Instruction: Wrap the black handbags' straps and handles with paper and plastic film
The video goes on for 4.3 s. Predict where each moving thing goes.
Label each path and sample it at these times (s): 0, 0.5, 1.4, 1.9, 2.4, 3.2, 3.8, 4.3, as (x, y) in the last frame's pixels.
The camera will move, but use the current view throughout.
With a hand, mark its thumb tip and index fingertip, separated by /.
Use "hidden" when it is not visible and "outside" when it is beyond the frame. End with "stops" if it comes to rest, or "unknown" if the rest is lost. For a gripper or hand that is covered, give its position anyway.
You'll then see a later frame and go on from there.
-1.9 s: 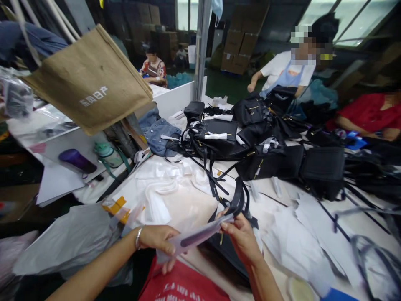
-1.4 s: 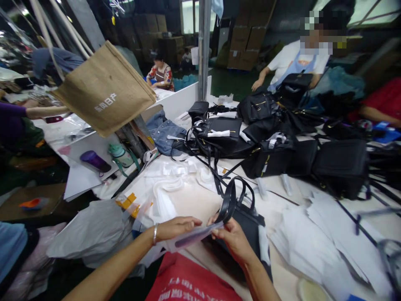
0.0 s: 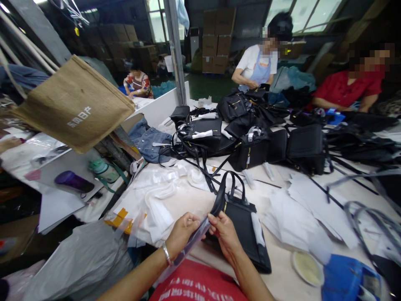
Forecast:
black handbag with gold zipper and straps: (243, 230) (244, 231) (244, 229) (248, 231) (253, 229) (256, 229) (256, 223) (251, 223)
clear plastic film sleeve: (189, 245) (201, 232) (200, 229) (194, 235) (203, 231) (213, 222) (216, 217) (205, 227)
left hand: (201, 220)/(200, 222) (204, 221)/(205, 223) (200, 217)/(200, 223) (195, 220)/(195, 228) (204, 220)/(201, 228) (212, 213)/(209, 219) (216, 212)/(213, 215) (215, 218)/(214, 221)
right hand: (211, 216)/(210, 214) (213, 213)/(211, 218) (213, 208)/(212, 207) (226, 200)/(222, 198) (232, 202)/(225, 199) (233, 206)/(230, 204) (219, 212)/(216, 212) (218, 213)/(215, 210)

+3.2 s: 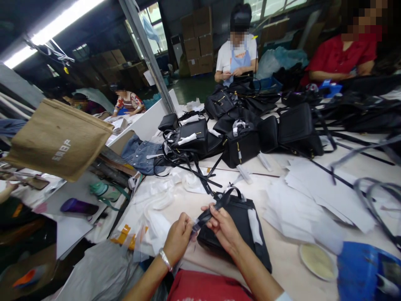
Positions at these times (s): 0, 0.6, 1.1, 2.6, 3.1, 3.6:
black handbag with gold zipper and straps: (238, 229) (239, 223) (233, 224) (227, 237) (234, 237) (238, 237)
clear plastic film sleeve: (195, 229) (197, 223) (186, 235) (182, 230) (186, 251) (190, 243)
left hand: (193, 220)/(192, 226) (196, 218)/(195, 221) (194, 224)/(196, 227) (184, 237)/(180, 238) (186, 234)/(181, 243) (189, 236)/(195, 233)
right hand: (213, 209)/(212, 207) (199, 218)/(199, 217) (199, 218)/(198, 216) (188, 238)/(183, 223) (193, 233)/(194, 230) (199, 231)/(203, 224)

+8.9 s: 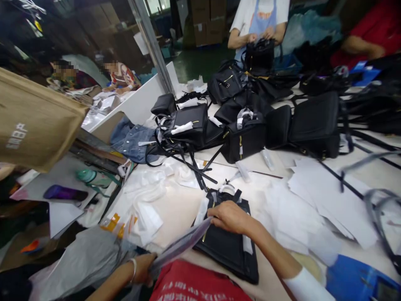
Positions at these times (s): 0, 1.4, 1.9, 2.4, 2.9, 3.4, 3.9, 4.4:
black handbag with gold zipper and straps: (226, 241) (228, 228) (230, 226) (228, 233) (209, 219) (201, 230) (212, 236) (213, 238)
clear plastic film sleeve: (182, 245) (203, 217) (204, 220) (207, 227) (209, 236) (184, 263) (179, 261) (175, 260)
left hand: (158, 271)/(166, 251) (201, 211)/(199, 216) (198, 220)/(196, 222) (202, 226)/(203, 229) (207, 244)/(205, 235) (150, 300)/outside unknown
right hand: (213, 222)/(213, 220) (214, 204)/(216, 208) (216, 208)/(216, 211) (216, 215)/(217, 219) (215, 234)/(212, 235) (211, 241)/(204, 242) (220, 233)/(213, 228) (216, 233)/(214, 231)

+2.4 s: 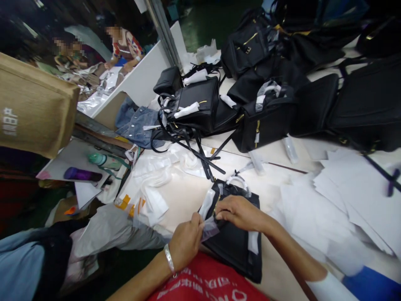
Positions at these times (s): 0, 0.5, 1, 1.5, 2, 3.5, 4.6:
black handbag with gold zipper and straps: (232, 238) (212, 219) (203, 229) (215, 235) (215, 237) (209, 242) (229, 235)
clear plastic film sleeve: (209, 228) (210, 238) (185, 256) (180, 251) (176, 249) (176, 252) (202, 227)
left hand: (204, 226)/(204, 228) (207, 246)/(206, 235) (153, 278)/(150, 280) unknown
right hand: (220, 216)/(222, 220) (217, 236)/(214, 236) (212, 243)/(205, 242) (223, 234)/(216, 227) (219, 234)/(217, 229) (215, 240)/(219, 243) (225, 212)/(224, 213)

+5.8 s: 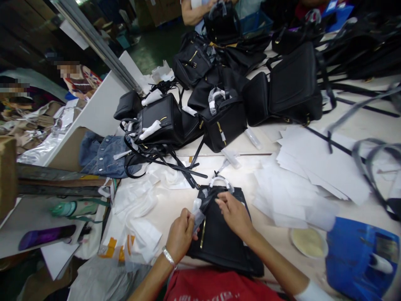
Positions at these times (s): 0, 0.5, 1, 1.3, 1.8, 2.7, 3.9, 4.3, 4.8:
black handbag with gold zipper and straps: (224, 234) (226, 231) (227, 228) (227, 227) (230, 226) (227, 232) (229, 226) (229, 226) (232, 223)
clear plastic film sleeve: (198, 218) (202, 209) (211, 201) (212, 197) (215, 197) (213, 200) (215, 195) (217, 194) (221, 192)
left hand: (195, 217)/(194, 222) (198, 207)/(197, 212) (210, 198)/(208, 204) (211, 195)/(209, 200) (212, 194)/(210, 199) (211, 201)/(210, 204) (210, 196)/(210, 200) (213, 193)/(213, 196) (217, 192)/(217, 193)
right hand: (216, 202)/(215, 200) (216, 196)/(211, 195) (227, 192)/(220, 185) (226, 192)/(219, 189) (221, 196)/(222, 197) (212, 198)/(212, 197) (230, 192)/(227, 189) (231, 193)/(226, 191) (228, 185)/(225, 179)

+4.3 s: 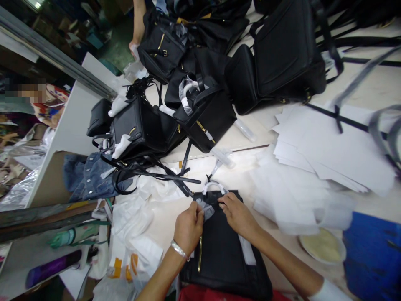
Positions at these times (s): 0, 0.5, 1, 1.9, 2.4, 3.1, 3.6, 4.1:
black handbag with gold zipper and straps: (224, 249) (227, 244) (227, 244) (226, 242) (228, 242) (223, 250) (227, 251) (213, 261)
clear plastic film sleeve: (207, 211) (212, 206) (211, 206) (212, 201) (219, 200) (194, 232) (183, 262) (233, 260)
left hand: (201, 211)/(202, 214) (207, 207)/(207, 208) (205, 207)/(206, 208) (207, 200)/(206, 203) (212, 199)/(211, 199) (216, 204)/(216, 194) (215, 204)/(215, 197) (210, 207)/(211, 196)
right hand: (223, 205)/(218, 202) (220, 195)/(216, 188) (216, 194)/(210, 192) (227, 196)/(223, 197) (225, 197)/(222, 198) (217, 214)/(218, 212) outside/(160, 277) (232, 263)/(235, 256)

